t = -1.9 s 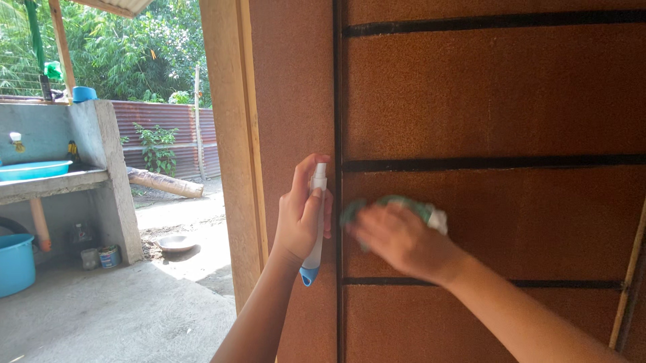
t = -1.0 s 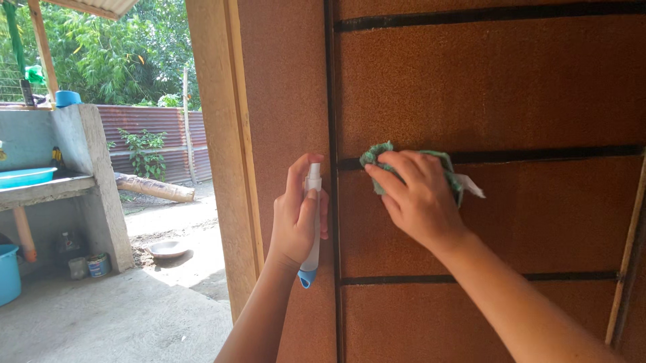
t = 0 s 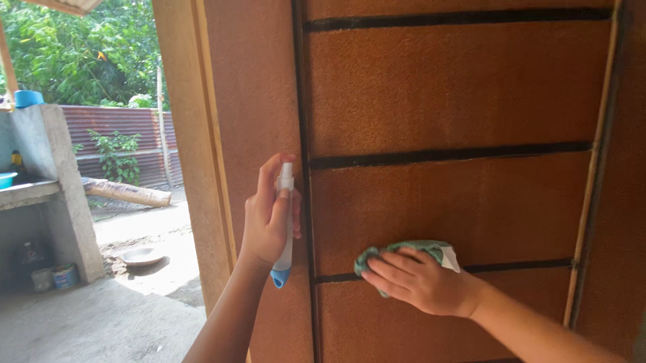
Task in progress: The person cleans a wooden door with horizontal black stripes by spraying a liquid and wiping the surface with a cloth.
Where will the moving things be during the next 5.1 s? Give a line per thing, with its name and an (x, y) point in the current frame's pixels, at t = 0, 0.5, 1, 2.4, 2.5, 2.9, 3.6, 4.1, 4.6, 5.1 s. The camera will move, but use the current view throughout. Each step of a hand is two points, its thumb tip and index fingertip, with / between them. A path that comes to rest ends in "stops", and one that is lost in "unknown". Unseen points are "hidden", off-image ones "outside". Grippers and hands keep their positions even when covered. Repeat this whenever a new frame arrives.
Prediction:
small white spray bottle with blue base: (284, 226) (289, 234) (293, 240) (409, 211) (410, 211) (412, 213) (412, 213) (413, 214) (421, 212) (512, 224)
green cloth with white tag: (406, 262) (454, 192) (515, 180) (535, 180) (593, 179) (582, 192) outside outside (643, 215) (638, 235)
left hand: (283, 192)/(289, 157) (287, 197)/(290, 166) (289, 203)/(293, 172) (420, 178)/(421, 143) (422, 179)/(424, 143) (423, 180)/(424, 144) (423, 181)/(423, 145) (423, 184)/(425, 147) (432, 178)/(433, 141) (536, 219)/(544, 188)
right hand: (385, 286)/(365, 275) (423, 186)/(431, 160) (478, 182)/(472, 160) (499, 191)/(491, 171) (555, 186)/(547, 158) (545, 192)/(549, 162) (597, 218)/(615, 186) (619, 212)/(621, 178) (603, 213)/(610, 176) (597, 239)/(601, 200)

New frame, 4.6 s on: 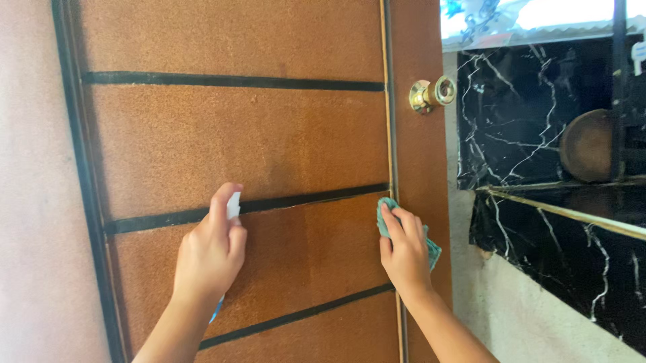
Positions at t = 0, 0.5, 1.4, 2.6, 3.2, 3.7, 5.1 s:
small white spray bottle with blue base: (225, 256) (323, 255) (258, 249) (237, 268) (237, 260) (236, 264) (238, 270)
green cloth with white tag: (407, 234) (408, 250) (379, 253) (390, 281) (366, 257) (344, 224) (370, 219)
left hand: (236, 219)/(234, 182) (341, 247)/(342, 220) (276, 228)/(280, 197) (256, 234)/(267, 203) (256, 228)/(266, 198) (255, 231)/(264, 199) (257, 238)/(265, 202)
right hand: (387, 235)/(384, 206) (388, 257)/(382, 225) (368, 230)/(380, 208) (371, 275)/(381, 253) (349, 255)/(353, 231) (325, 229)/(321, 206) (350, 212)/(354, 189)

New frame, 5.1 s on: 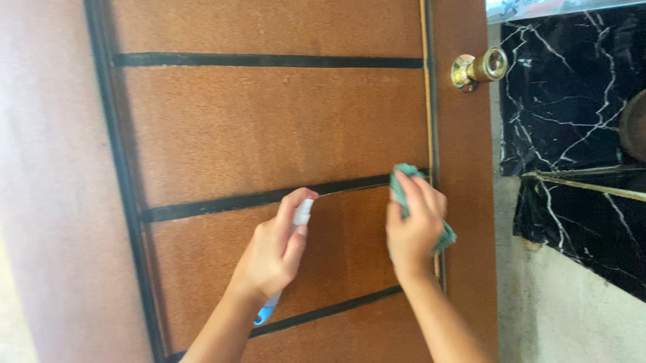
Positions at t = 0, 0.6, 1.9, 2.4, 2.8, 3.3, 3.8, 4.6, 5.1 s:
small white spray bottle with blue base: (284, 262) (201, 312) outside outside outside outside outside outside outside
green cloth with white tag: (419, 208) (295, 278) (218, 315) (244, 308) (178, 335) (228, 327) outside outside (269, 355)
left hand: (302, 228)/(309, 190) (198, 279)/(208, 236) (105, 331)/(113, 279) (82, 351)/(87, 301) outside/(60, 322) outside/(45, 333) outside/(53, 352) outside/(83, 362) outside/(97, 362)
right hand: (396, 200)/(402, 175) (264, 305)/(242, 280) (183, 352)/(165, 337) (211, 328)/(199, 295) (141, 357)/(123, 319) (193, 327)/(184, 296) outside outside (245, 359)/(245, 318)

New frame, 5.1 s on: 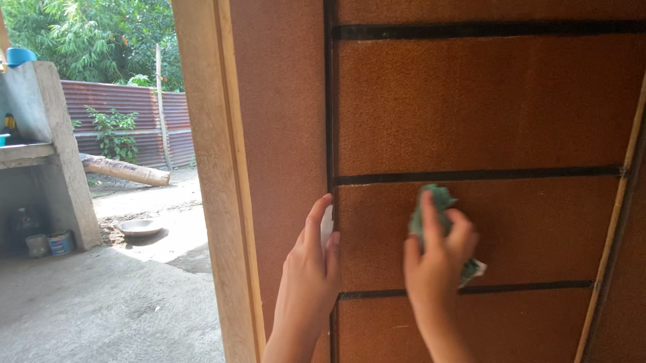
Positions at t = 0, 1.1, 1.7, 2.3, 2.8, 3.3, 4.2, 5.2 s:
small white spray bottle with blue base: (323, 257) (380, 296) (348, 289) (314, 264) (324, 263) (330, 268) (332, 275) (340, 283)
green cloth with white tag: (440, 234) (482, 240) (455, 236) (433, 241) (384, 260) (514, 260) (521, 260) (440, 225)
left hand: (334, 233)/(324, 195) (396, 247)/(387, 222) (361, 237)/(350, 206) (325, 228)/(319, 201) (332, 229)/(322, 201) (337, 234)/(326, 203) (342, 232)/(333, 203) (347, 245)/(334, 215)
right hand: (412, 237)/(423, 197) (457, 238)/(472, 205) (429, 224)/(450, 194) (405, 262)/(403, 228) (360, 272)/(359, 231) (490, 251)/(509, 226) (499, 244)/(524, 220) (414, 231)/(403, 202)

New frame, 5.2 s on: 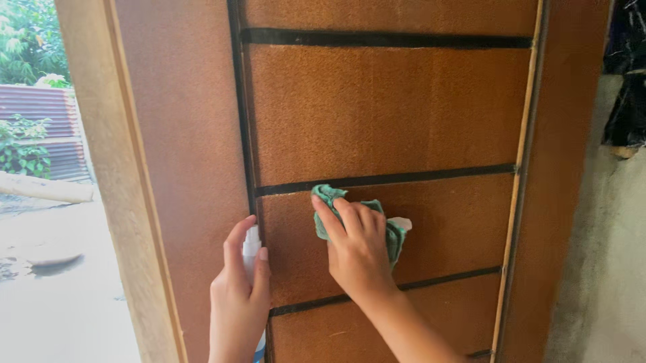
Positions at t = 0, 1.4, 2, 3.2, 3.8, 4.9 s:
small white spray bottle with blue base: (254, 294) (343, 295) (367, 284) (378, 271) (376, 266) (377, 275)
green cloth with white tag: (359, 222) (434, 273) (520, 245) (461, 186) (409, 210) (517, 216)
left hand: (262, 252)/(246, 220) (350, 262)/(337, 234) (374, 249)/(360, 221) (388, 249)/(378, 218) (384, 244)/(375, 213) (385, 262)/(374, 223)
right hand: (335, 230)/(320, 200) (412, 293)/(408, 261) (497, 245)/(517, 217) (461, 207)/(444, 179) (406, 244)/(382, 216) (493, 232)/(500, 203)

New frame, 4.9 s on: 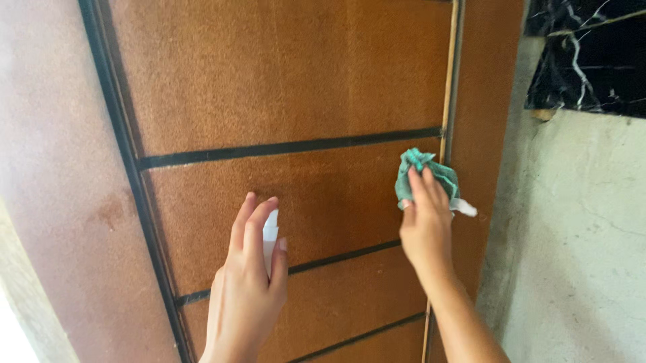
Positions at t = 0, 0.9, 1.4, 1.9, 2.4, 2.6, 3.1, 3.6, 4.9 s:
small white spray bottle with blue base: (268, 257) (247, 287) (213, 307) (218, 295) (179, 291) (162, 287) (124, 292) outside (65, 357)
green cloth with white tag: (428, 183) (369, 259) (429, 260) (340, 267) (366, 232) (323, 241) (231, 287) (295, 269) (179, 291)
left hand: (279, 241)/(267, 198) (258, 276)/(256, 228) (222, 305)/(223, 252) (225, 295)/(221, 246) (189, 287)/(185, 241) (173, 284)/(169, 235) (131, 274)/(111, 233) (70, 340)/(71, 280) (70, 322)/(65, 275)
right hand: (406, 200)/(413, 170) (355, 284)/(352, 262) (408, 282)/(416, 255) (319, 294)/(319, 269) (341, 251)/(351, 225) (291, 255)/(300, 224) (216, 324)/(195, 295) (269, 283)/(267, 257) (151, 319)/(132, 285)

